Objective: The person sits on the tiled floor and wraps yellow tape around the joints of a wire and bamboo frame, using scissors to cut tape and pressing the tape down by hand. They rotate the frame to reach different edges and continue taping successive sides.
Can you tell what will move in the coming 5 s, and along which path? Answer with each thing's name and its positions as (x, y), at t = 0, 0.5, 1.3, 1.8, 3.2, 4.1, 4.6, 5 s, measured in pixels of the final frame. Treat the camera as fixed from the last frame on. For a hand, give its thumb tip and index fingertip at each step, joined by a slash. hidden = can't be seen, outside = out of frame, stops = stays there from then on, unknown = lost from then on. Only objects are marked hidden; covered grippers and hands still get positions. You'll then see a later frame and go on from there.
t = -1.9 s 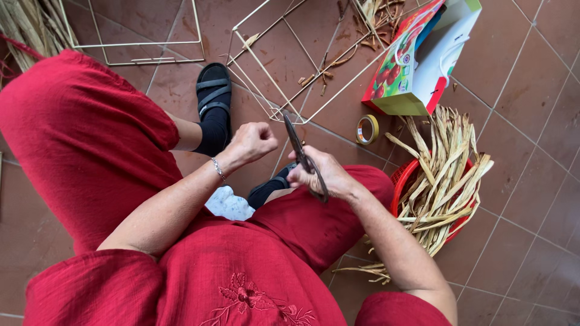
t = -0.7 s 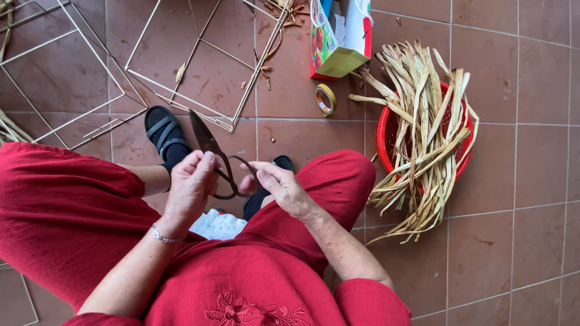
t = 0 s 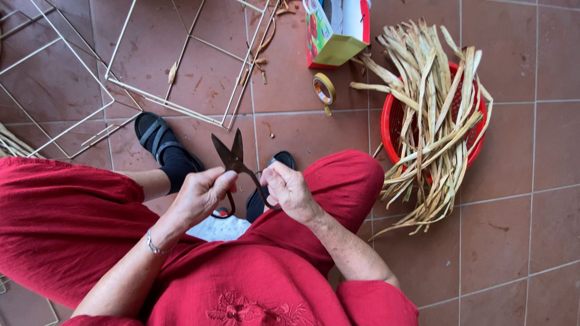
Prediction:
dark metal scissors: (237, 170) (219, 179) (271, 169) (274, 159) hidden hidden hidden hidden
yellow tape roll: (324, 88) (324, 88) (324, 88) (324, 88) (324, 88) (312, 111) (345, 117) (284, 159)
box-shaped wire frame: (190, 50) (190, 50) (166, 60) (126, 78) (151, 127) (169, 116) (157, 124) (157, 124)
left hand: (232, 173)/(232, 186) (212, 175)/(222, 184) (232, 63)/(232, 62) (50, 119)/(64, 115) (73, 146)/(71, 142) (171, 177)/(164, 161) (196, 184)/(197, 176) (237, 201)/(248, 186)
right hand: (269, 170)/(265, 183) (257, 191)/(239, 182) (253, 180)/(271, 169) (274, 159)/(272, 139) (324, 191)/(322, 188) (312, 116)/(322, 103) (355, 132)/(354, 124) (314, 164)/(290, 163)

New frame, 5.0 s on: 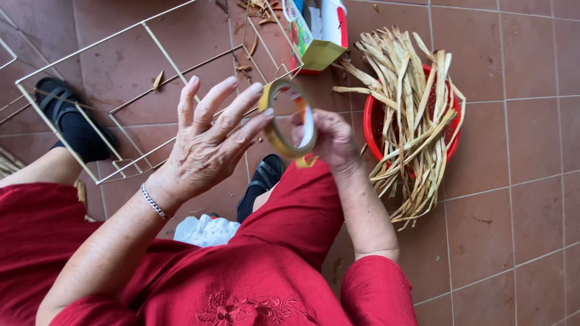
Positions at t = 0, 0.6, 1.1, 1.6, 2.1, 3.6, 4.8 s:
yellow tape roll: (288, 118) (221, 166) (230, 175) (240, 175) (265, 126) (154, 159) (80, 186)
left hand: (252, 139)/(265, 113) (210, 147)/(212, 132) (218, 157)/(225, 153) (230, 168)/(238, 163) (251, 155)/(246, 145) (155, 169)/(161, 164) (109, 186)/(113, 176)
right hand: (319, 113)/(296, 116) (272, 173)/(272, 128) (270, 161)/(273, 142) (286, 133)/(284, 131) (303, 82)/(305, 83) (302, 53)/(311, 48) (305, 49)/(314, 42)

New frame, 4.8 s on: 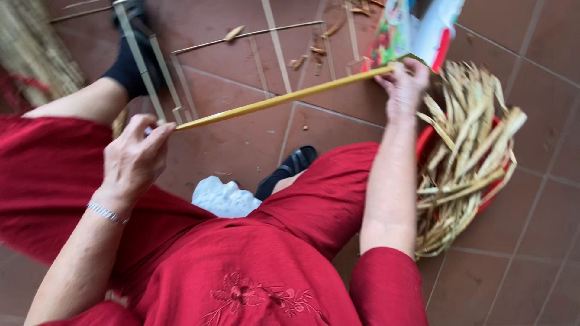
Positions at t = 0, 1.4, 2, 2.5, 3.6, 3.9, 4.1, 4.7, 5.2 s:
yellow tape roll: (152, 131) (141, 141) (145, 142) (151, 141) (153, 147) (152, 147) (151, 146) (186, 143) (201, 140)
box-shaped wire frame: (258, 50) (249, 45) (251, 45) (251, 48) (256, 40) (254, 41) (255, 40) (264, 37) (264, 39)
left hand: (167, 133)/(174, 125) (189, 150)/(188, 148) (193, 147)/(191, 148) (197, 149)/(195, 149) (197, 151)/(194, 150) (199, 151)/(194, 151) (198, 150)/(192, 151) (233, 148)/(223, 152) (250, 144)/(241, 146)
right hand: (396, 61)/(406, 57) (340, 64)/(342, 64) (308, 81)/(324, 67) (305, 82)/(302, 92) (383, 31)/(378, 39) (383, 30)/(381, 40) (401, 33)/(387, 31) (342, 57)/(339, 73) (313, 71)/(311, 82)

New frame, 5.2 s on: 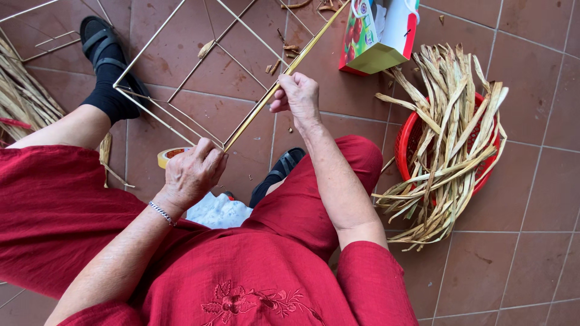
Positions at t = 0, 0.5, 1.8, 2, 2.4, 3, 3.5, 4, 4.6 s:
yellow tape roll: (175, 158) (176, 153) (171, 156) (171, 157) (172, 157) (175, 159) (214, 141) (269, 147) (289, 141)
box-shaped wire frame: (227, 50) (225, 50) (223, 46) (226, 42) (228, 39) (231, 40) (242, 41) (257, 59) (262, 61)
left hand: (225, 155)/(216, 158) (228, 151)/(220, 151) (225, 151)/(214, 153) (224, 152)/(216, 153) (225, 151)/(215, 153) (224, 156)/(218, 156) (264, 130)/(258, 129) (270, 177)/(264, 163) (187, 96)/(203, 100)
right hand: (281, 75)/(282, 86) (278, 78)/(266, 87) (265, 96)/(257, 90) (305, 52)/(298, 36) (297, 37)/(289, 25) (301, 37)/(292, 36) (268, 111)/(261, 116) (297, 119)/(286, 124) (305, 120)/(300, 128)

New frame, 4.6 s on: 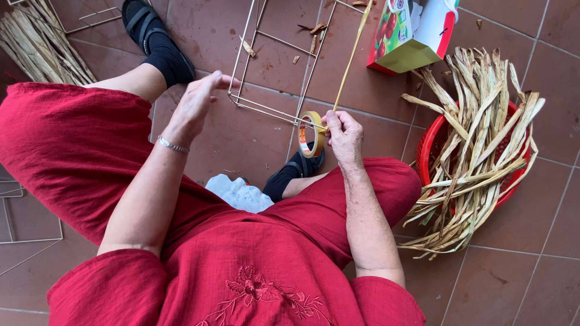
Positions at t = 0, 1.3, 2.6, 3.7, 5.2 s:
yellow tape roll: (311, 134) (311, 134) (292, 148) (243, 128) (232, 137)
box-shaped wire frame: (295, 50) (297, 49) (289, 61) (294, 61) (277, 58)
left hand: (218, 78)/(232, 84) (235, 85)/(238, 93) (306, 174)/(287, 167) (248, 134)/(239, 132) (286, 149)/(278, 149)
right hand: (330, 112)/(324, 120) (332, 114)/(325, 120) (329, 115)/(323, 122) (333, 128)/(336, 124) (359, 107)/(368, 107)

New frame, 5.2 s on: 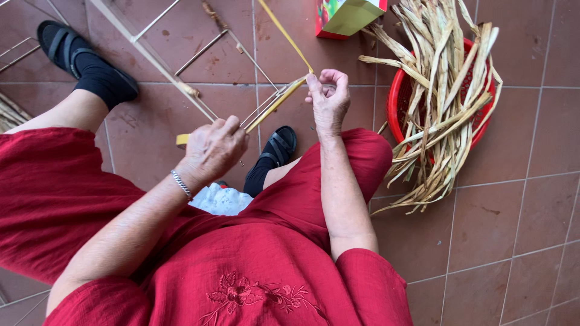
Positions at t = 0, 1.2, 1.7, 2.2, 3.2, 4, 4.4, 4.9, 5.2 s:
yellow tape roll: (186, 140) (209, 142) (214, 137) (261, 128) (241, 108) (237, 92) (149, 78) (71, 79) (62, 55)
box-shaped wire frame: (208, 45) (191, 39) (186, 32) (187, 30) (189, 35) (207, 27) (214, 30) (223, 28) (220, 24)
left hand: (245, 138)/(237, 141) (263, 133)/(253, 132) (259, 136)/(255, 131) (251, 142)/(253, 112) (258, 129)/(244, 125) (257, 88)/(241, 93) (144, 63)/(143, 73) (61, 66)/(60, 70) (75, 52)/(32, 44)
right hand: (310, 77)/(320, 74) (263, 116)/(263, 104) (267, 117)/(261, 118) (280, 95)/(272, 106) (296, 88)/(288, 80) (337, 86)/(345, 70) (339, 85)/(348, 71) (339, 80)/(348, 66) (338, 79)/(347, 66)

